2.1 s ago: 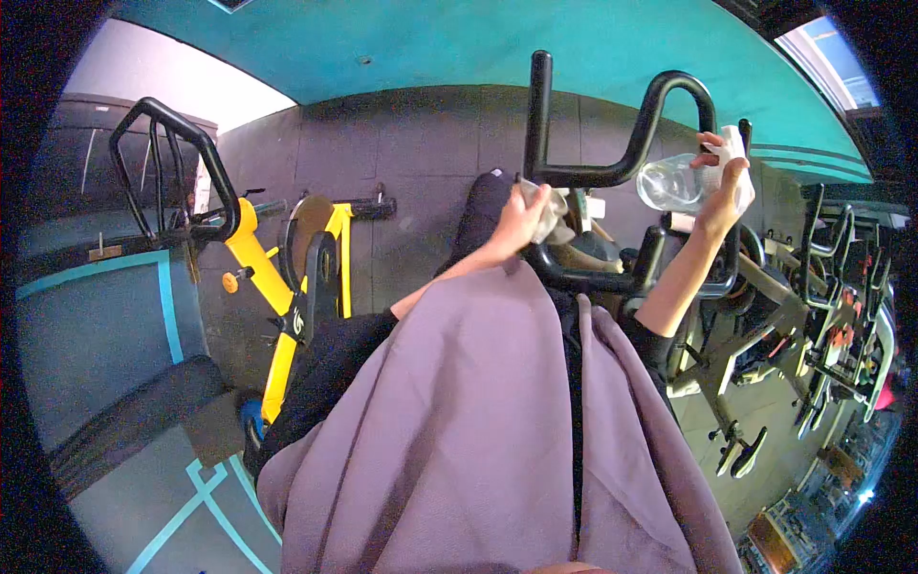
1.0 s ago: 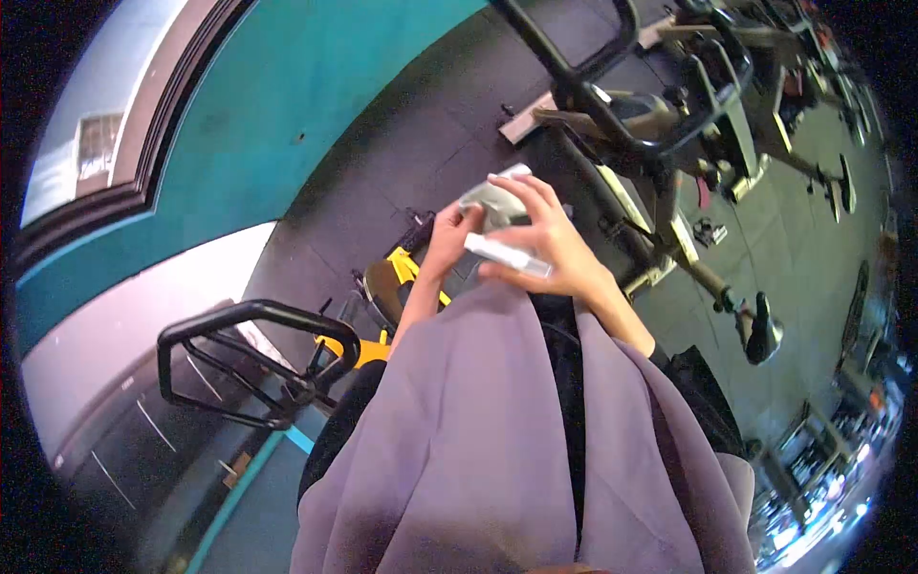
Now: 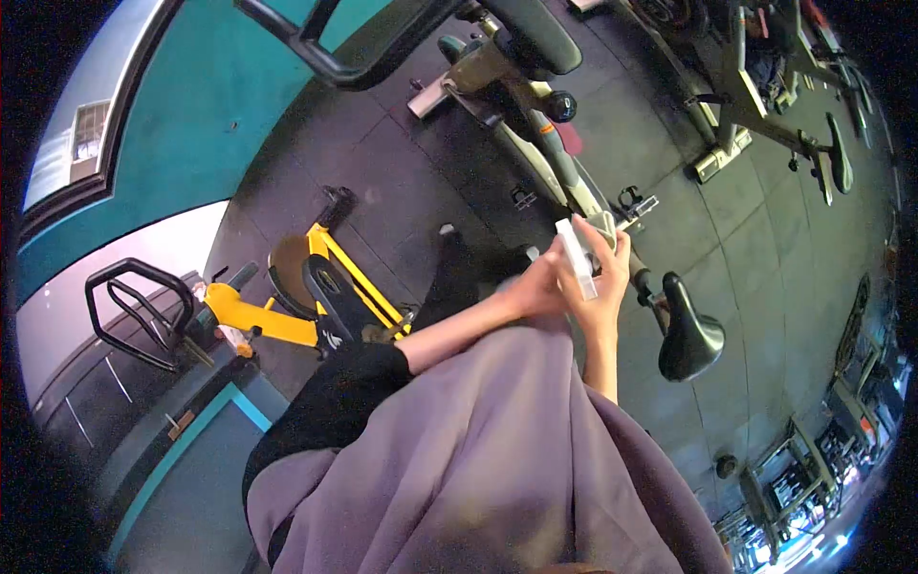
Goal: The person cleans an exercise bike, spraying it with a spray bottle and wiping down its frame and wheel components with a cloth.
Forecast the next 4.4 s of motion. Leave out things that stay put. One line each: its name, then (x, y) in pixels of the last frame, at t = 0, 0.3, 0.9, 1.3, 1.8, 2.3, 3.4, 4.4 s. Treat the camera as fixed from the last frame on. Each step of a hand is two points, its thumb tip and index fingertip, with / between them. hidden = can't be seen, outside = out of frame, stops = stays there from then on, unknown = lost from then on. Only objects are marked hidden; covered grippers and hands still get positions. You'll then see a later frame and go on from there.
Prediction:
clear spray bottle with white trigger: (574, 261) (541, 195) (501, 146) (501, 163) (502, 180) (498, 195) (534, 210) (517, 189)
grey cleaning cloth: (600, 232) (588, 180) (575, 165) (567, 156) (558, 147) (559, 178) (582, 205) (568, 173)
left hand: (583, 308)/(587, 239) (552, 223)/(553, 184) (501, 151)/(513, 114) (507, 163)/(512, 142) (505, 184)/(513, 167) (501, 198)/(510, 182) (534, 217)/(546, 205) (520, 196)/(527, 180)
right hand: (552, 258)/(583, 224) (575, 188)/(590, 163) (571, 135)/(556, 146) (574, 144)/(566, 151) (534, 150)/(534, 140) (536, 180)/(544, 166) (569, 210)/(570, 202) (551, 177)/(556, 168)

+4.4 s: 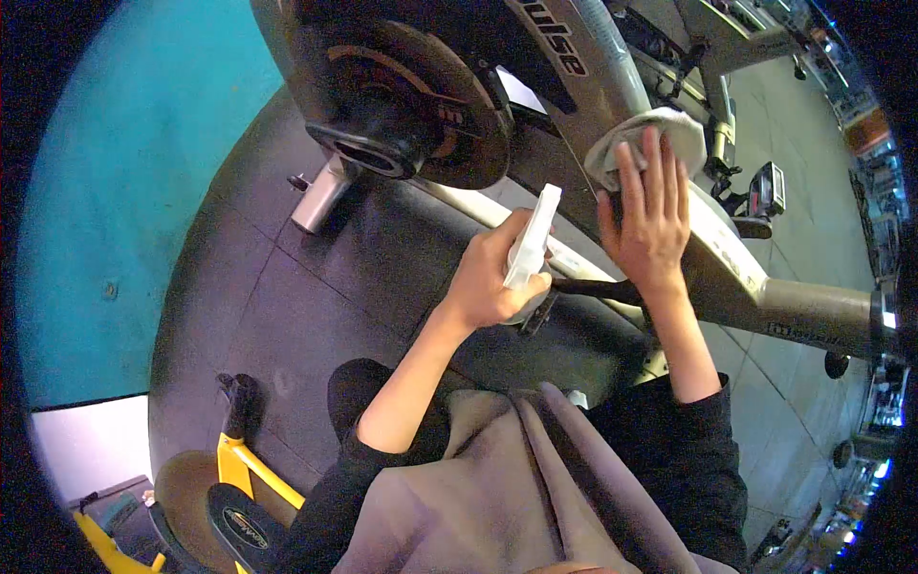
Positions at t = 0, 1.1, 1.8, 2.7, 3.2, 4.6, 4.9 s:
clear spray bottle with white trigger: (528, 264) (477, 281) (387, 254) (316, 173) (173, 130) (328, 63) (340, 62)
grey cleaning cloth: (648, 146) (575, 108) (376, 165) (275, 122) (100, 90) outside outside
left hand: (543, 280)/(545, 228) (501, 302)/(491, 200) (388, 241)/(366, 162) (338, 179)/(296, 120) (180, 94)/(148, 69) (198, 14)/(189, 16) outside
right hand: (604, 191)/(615, 142) (594, 156)/(585, 94) (526, 208)/(537, 154) (278, 83)/(227, 47) (199, 244)/(159, 142) (379, 159)/(260, 39) (398, 161)/(287, 59)

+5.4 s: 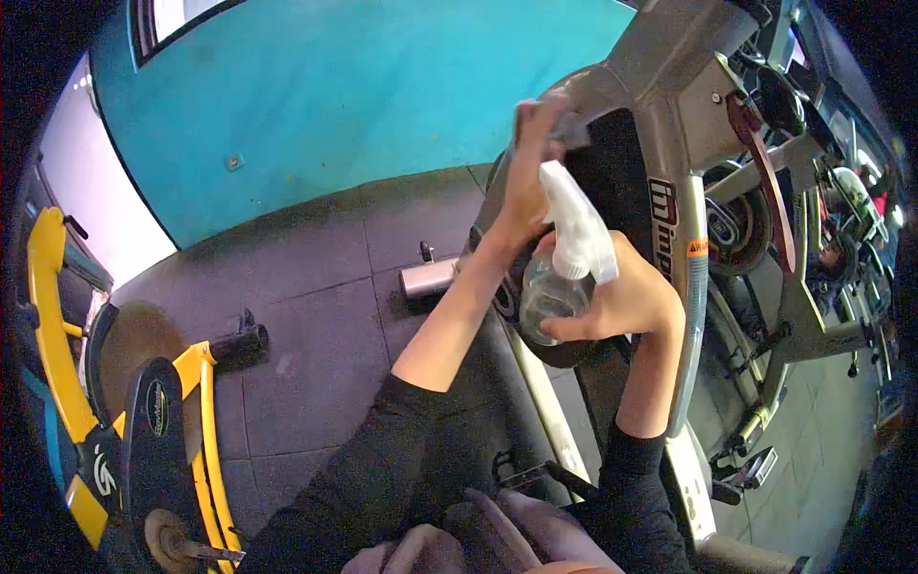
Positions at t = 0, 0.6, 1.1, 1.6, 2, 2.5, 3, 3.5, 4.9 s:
clear spray bottle with white trigger: (567, 264) (581, 293) (596, 301) (591, 285) (588, 293) (576, 293) (568, 293) (573, 299) (578, 267)
grey cleaning cloth: (559, 126) (519, 138) (581, 142) (523, 131) (576, 138) (563, 140) (531, 129) (538, 131) (587, 153)
left hand: (567, 150)/(564, 102) (527, 154)/(515, 115) (611, 179)/(635, 143) (530, 145)/(524, 109) (616, 169)/(628, 131) (601, 169)/(611, 120) (559, 149)/(557, 102) (566, 142)/(565, 97) (584, 153)/(595, 99)
right hand: (552, 324)/(548, 232) (559, 301)/(556, 258) (559, 298)/(577, 262) (565, 281)/(576, 245) (566, 296)/(573, 258) (561, 295)/(575, 265) (560, 299)/(563, 269) (559, 307)/(563, 267) (570, 264)/(576, 221)

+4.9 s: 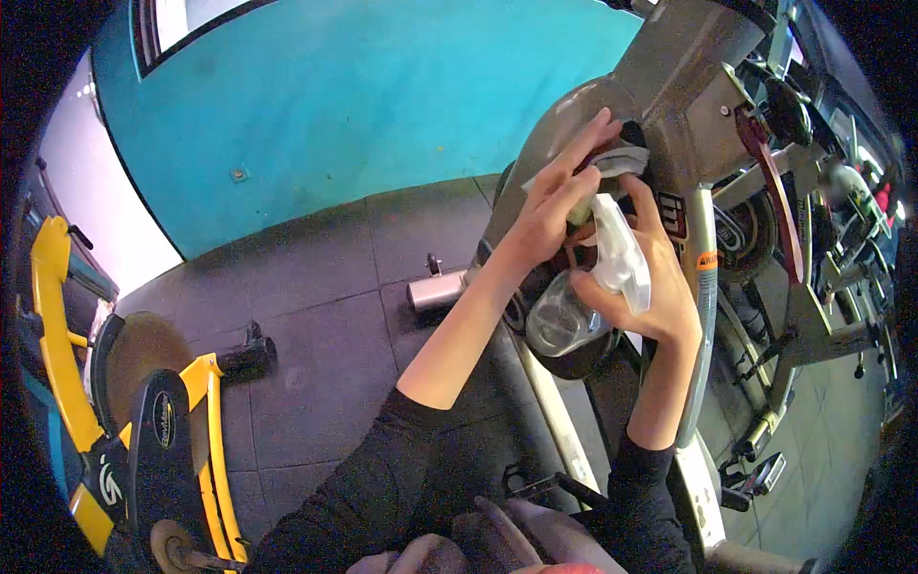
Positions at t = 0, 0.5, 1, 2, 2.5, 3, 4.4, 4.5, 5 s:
clear spray bottle with white trigger: (591, 284) (608, 267) (612, 272) (606, 269) (608, 271) (606, 273) (645, 318) stops
grey cleaning cloth: (600, 169) (604, 182) (607, 185) (599, 183) (601, 186) (600, 184) (635, 199) (634, 199) (640, 188)
left hand: (596, 170)/(606, 114) (493, 154)/outside unknown
right hand: (583, 281)/(589, 238) (601, 250)/(608, 221) (605, 253)/(611, 229) (597, 257)/(603, 222) (600, 254)/(607, 229) (596, 261)/(602, 225) (648, 299)/(657, 274) stops

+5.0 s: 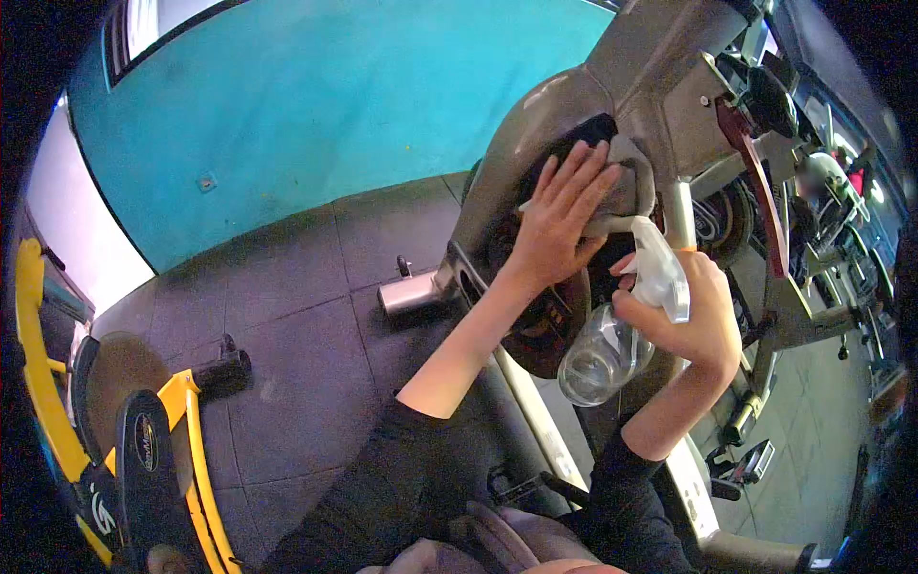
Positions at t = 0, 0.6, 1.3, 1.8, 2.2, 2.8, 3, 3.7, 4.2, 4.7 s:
clear spray bottle with white trigger: (625, 319) (625, 318) (615, 271) (606, 273) (592, 274) (584, 273) (584, 273) (584, 274) (578, 274) (575, 275)
grey cleaning cloth: (614, 184) (544, 139) (537, 141) (528, 137) (599, 152) (575, 141) (561, 139) (571, 112) (483, 131) (499, 121)
left hand: (606, 224)/(612, 167) (541, 169)/(546, 138) (542, 163)/(537, 134) (542, 162)/(536, 134) (584, 192)/(592, 159) (560, 170)/(563, 139) (565, 174)/(569, 142) (574, 160)/(585, 119) (500, 153)/(493, 126) (532, 159)/(523, 122)
right hand: (629, 301)/(634, 274) (628, 307)/(632, 276) (611, 252)/(613, 214) (597, 241)/(592, 217) (580, 238)/(584, 226) (570, 238)/(580, 224) (569, 239)/(578, 227) (569, 240)/(575, 228) (564, 241)/(571, 227) (561, 244)/(571, 229)

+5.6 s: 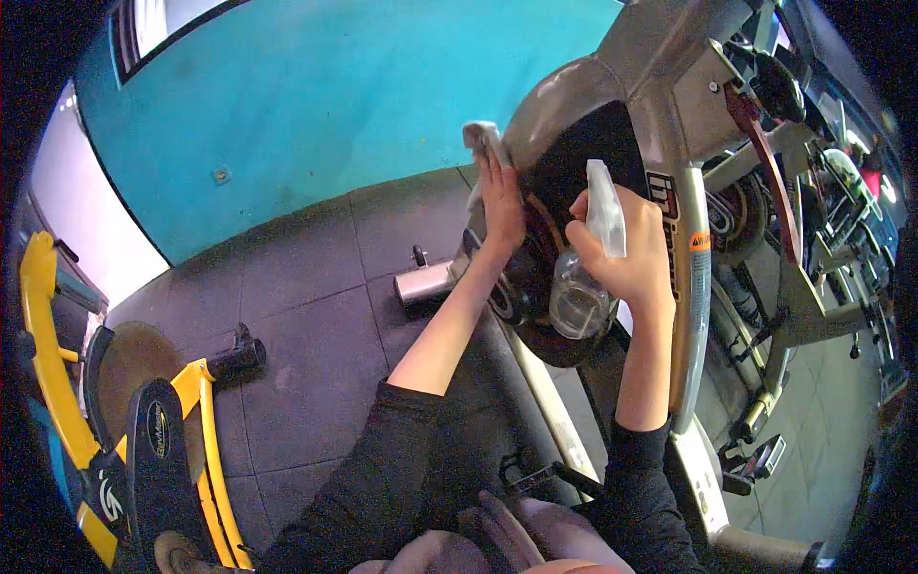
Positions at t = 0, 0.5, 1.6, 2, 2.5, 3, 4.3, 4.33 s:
grey cleaning cloth: (485, 152) (558, 108) (490, 134) (548, 106) (473, 174) (549, 110) (479, 159) (485, 151)
left hand: (506, 163)/(490, 137) (587, 171)/(564, 109) (491, 156)/(499, 126) (554, 154)/(542, 104) (500, 183)/(483, 164) (572, 167)/(560, 115) (489, 177)/(486, 154) (494, 173)/(490, 147)

